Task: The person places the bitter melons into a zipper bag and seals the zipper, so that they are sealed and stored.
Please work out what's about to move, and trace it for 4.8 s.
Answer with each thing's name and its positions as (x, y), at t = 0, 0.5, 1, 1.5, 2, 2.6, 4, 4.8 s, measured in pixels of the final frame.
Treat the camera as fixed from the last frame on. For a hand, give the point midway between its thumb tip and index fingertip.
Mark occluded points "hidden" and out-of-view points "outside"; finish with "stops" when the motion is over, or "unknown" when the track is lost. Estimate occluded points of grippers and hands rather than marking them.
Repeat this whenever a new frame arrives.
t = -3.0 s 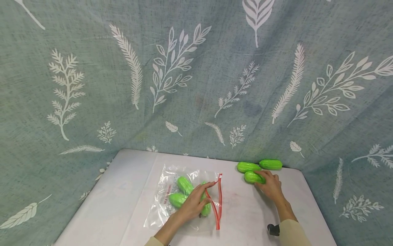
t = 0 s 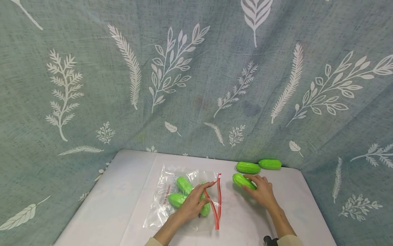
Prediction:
green bitter melon: (244, 182) (241, 183) (239, 183) (237, 183) (236, 184) (234, 185) (229, 190) (227, 192)
right hand: (235, 180) (233, 181) (231, 181) (229, 182) (227, 182) (225, 183) (221, 187) (219, 189)

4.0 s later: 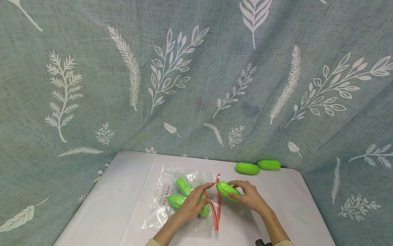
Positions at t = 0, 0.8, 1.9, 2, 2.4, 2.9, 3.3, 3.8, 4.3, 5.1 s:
green bitter melon: (228, 191) (226, 193) (224, 194) (224, 194) (223, 195) (222, 195) (222, 195) stops
right hand: (220, 188) (219, 190) (217, 192) (216, 192) (215, 192) (215, 193) (216, 194) (214, 193) stops

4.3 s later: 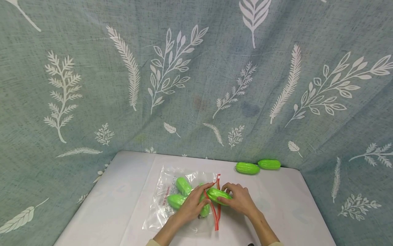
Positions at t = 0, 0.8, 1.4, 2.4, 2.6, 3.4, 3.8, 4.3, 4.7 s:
green bitter melon: (219, 196) (219, 196) (218, 196) (217, 196) (217, 196) (216, 199) (215, 200) (213, 201) (211, 202)
right hand: (212, 194) (212, 195) (210, 194) (210, 194) (210, 194) (208, 196) (207, 197) stops

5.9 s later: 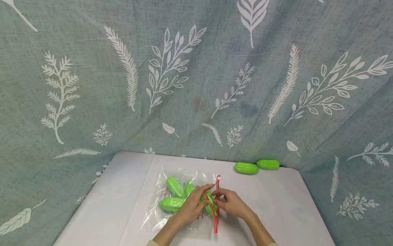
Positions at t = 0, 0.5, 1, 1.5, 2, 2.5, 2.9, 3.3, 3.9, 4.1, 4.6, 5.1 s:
green bitter melon: (246, 168) (246, 168) (246, 168) (246, 168) (246, 168) (246, 168) (245, 170) (245, 170) (244, 171) (243, 171) (241, 173) (240, 177)
right hand: (204, 198) (211, 193) (227, 179) (237, 171) (238, 169) (237, 168) (239, 170) (239, 171) (238, 171) (237, 170) (236, 173) (233, 177)

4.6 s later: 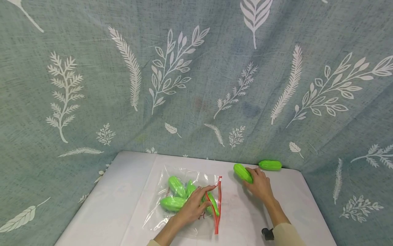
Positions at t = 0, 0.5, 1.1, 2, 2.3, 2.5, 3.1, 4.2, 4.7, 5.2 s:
green bitter melon: (243, 174) (242, 177) (240, 183) (237, 190) (236, 191) (235, 192) (234, 195) (227, 200) (224, 201) (223, 201)
right hand: (238, 174) (235, 178) (234, 184) (231, 190) (229, 192) (228, 192) (227, 195) (220, 200) (216, 201) (216, 201)

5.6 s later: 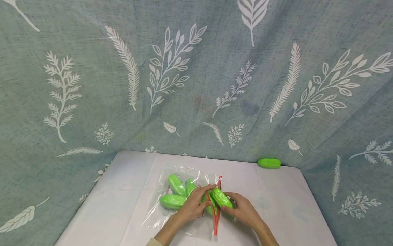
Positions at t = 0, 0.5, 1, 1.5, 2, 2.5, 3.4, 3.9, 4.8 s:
green bitter melon: (222, 200) (220, 199) (220, 199) (219, 199) (219, 200) (218, 200) (217, 198) (217, 197) (214, 196)
right hand: (215, 199) (213, 198) (212, 198) (212, 198) (210, 197) (210, 196) (210, 196) stops

